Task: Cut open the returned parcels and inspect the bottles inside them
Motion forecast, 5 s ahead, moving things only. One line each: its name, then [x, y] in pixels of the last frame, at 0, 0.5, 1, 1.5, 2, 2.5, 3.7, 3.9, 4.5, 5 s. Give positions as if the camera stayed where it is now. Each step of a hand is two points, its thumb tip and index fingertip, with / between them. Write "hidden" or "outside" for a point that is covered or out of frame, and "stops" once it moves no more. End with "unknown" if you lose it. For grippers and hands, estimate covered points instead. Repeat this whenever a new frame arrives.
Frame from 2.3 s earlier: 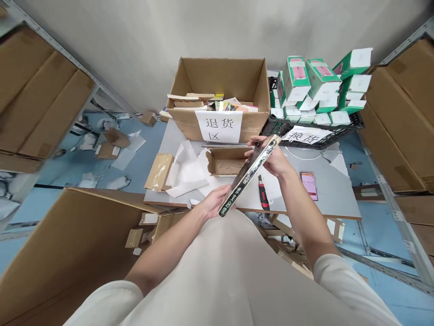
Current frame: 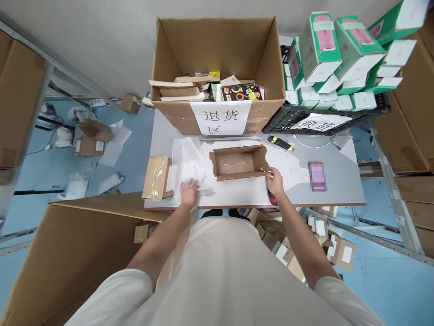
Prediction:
empty open cardboard box: [239, 163] [239, 164] [350, 260] [359, 304] [360, 301] hidden hidden hidden hidden hidden
white packing sheet: [190, 168] hidden hidden hidden [331, 270] [344, 258] hidden hidden hidden hidden
small taped parcel with white labels: [157, 177] [157, 177] [157, 177] [157, 177] [157, 177] [157, 177] [174, 179] [206, 178] [231, 179] [232, 179]
right hand: [267, 175]/[267, 168] [254, 180]/[261, 172] [320, 273]/[333, 257] outside outside [360, 288]/[362, 284] [183, 172]/[189, 166] [222, 181]/[228, 177] [246, 191]/[252, 182] [243, 190]/[251, 182]

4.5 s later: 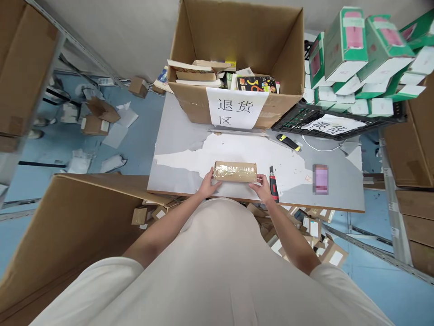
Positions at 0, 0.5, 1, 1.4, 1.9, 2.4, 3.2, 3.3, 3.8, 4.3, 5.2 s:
red and black utility knife: [273, 185] [273, 185] [273, 185] [273, 185] [273, 185] [273, 185] [273, 185] [273, 185] [273, 185] [273, 185] [280, 174]
left hand: [221, 183]/[212, 167] [221, 182]/[216, 170] [219, 175]/[217, 170] [221, 177]/[217, 170] [222, 187]/[217, 173] [221, 171]/[217, 179] [221, 181]/[219, 174] [220, 180]/[219, 174] [218, 173]/[218, 178] [220, 187]/[219, 180] [231, 178]/[233, 173]
right hand: [249, 185]/[256, 178] [247, 183]/[255, 177] [251, 181]/[255, 175] [253, 176]/[252, 174] [249, 190]/[253, 178] [253, 173]/[253, 175] [250, 184]/[254, 177] [251, 183]/[254, 177] [253, 177]/[252, 179] [250, 191]/[253, 181] [276, 181]/[279, 171]

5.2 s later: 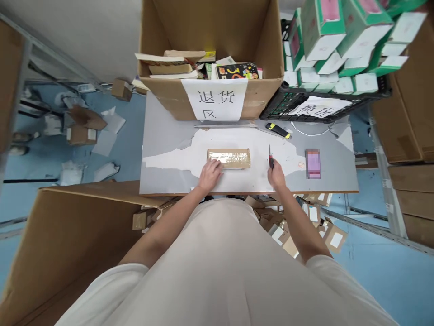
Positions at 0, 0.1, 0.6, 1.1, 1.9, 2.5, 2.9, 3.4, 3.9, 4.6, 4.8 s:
red and black utility knife: [271, 162] [246, 153] [225, 155] [237, 154] [224, 156] [249, 154] [267, 157] [228, 154] [220, 155] [224, 158] [223, 158]
right hand: [268, 170]/[270, 159] [252, 162]/[248, 149] [232, 159]/[217, 157] [245, 158]/[230, 156] [234, 160]/[220, 158] [257, 158]/[239, 157] [277, 158]/[259, 156] [233, 160]/[219, 157] stops

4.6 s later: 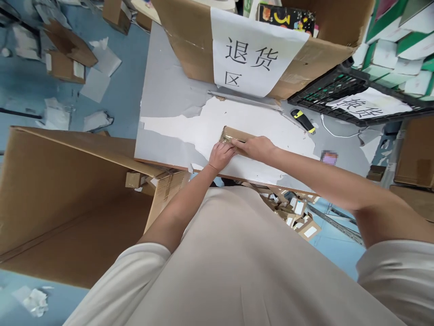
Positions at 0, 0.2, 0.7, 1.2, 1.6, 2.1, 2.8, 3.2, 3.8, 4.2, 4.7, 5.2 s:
red and black utility knife: [240, 142] [239, 141] [270, 151] [312, 166] [270, 144] [268, 143] [256, 150] [262, 149] [265, 153] [262, 159] [255, 163] [258, 161]
left hand: [236, 153]/[236, 150] [236, 152]/[236, 150] [236, 153]/[235, 150] [234, 150]/[233, 148] [244, 155]/[242, 123] [245, 151]/[243, 127] [236, 150]/[220, 135] [225, 154]/[216, 132] [220, 155]/[217, 127] [229, 161]/[234, 132] [233, 158]/[234, 133] unknown
right hand: [244, 148]/[232, 140] [246, 148]/[234, 140] [281, 157]/[260, 148] [309, 178]/[304, 163] [272, 155]/[273, 137] [274, 158]/[269, 142] [253, 147]/[256, 139] [259, 146]/[259, 142] [266, 151]/[266, 148] [263, 168]/[265, 151] [259, 180]/[259, 161] [254, 160]/[258, 156]

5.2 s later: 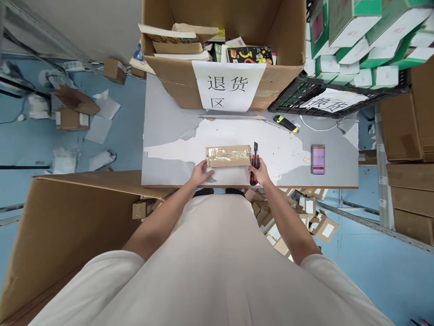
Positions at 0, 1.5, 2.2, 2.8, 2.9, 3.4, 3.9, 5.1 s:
red and black utility knife: [254, 165] [260, 155] [229, 155] [278, 160] [270, 169] [264, 172] [260, 177] [248, 180]
right hand: [250, 165]/[254, 160] [253, 158]/[253, 154] [236, 160]/[223, 157] [282, 171]/[271, 158] [275, 173]/[270, 159] [262, 173]/[261, 159] [263, 183]/[258, 170] [247, 172]/[246, 174]

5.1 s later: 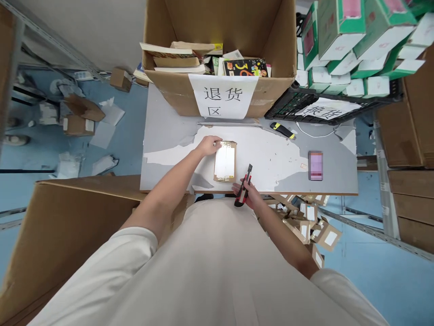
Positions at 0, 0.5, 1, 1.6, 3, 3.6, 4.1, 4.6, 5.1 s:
red and black utility knife: [243, 187] [250, 150] [252, 171] [251, 176] [237, 169] [259, 165] [247, 179] stops
left hand: [220, 146]/[223, 140] [207, 165]/[201, 163] [225, 172]/[224, 148] [225, 170]/[223, 148] [225, 170]/[223, 149] [223, 179]/[223, 162] [222, 182]/[223, 165] [220, 182]/[221, 167] [209, 170]/[210, 146]
right hand: [243, 179]/[242, 181] [252, 150]/[251, 149] [250, 173]/[250, 159] [251, 182]/[249, 166] [246, 187]/[244, 168] [263, 172]/[264, 162] [226, 161]/[223, 148] [229, 141]/[231, 139] [236, 170]/[232, 168]

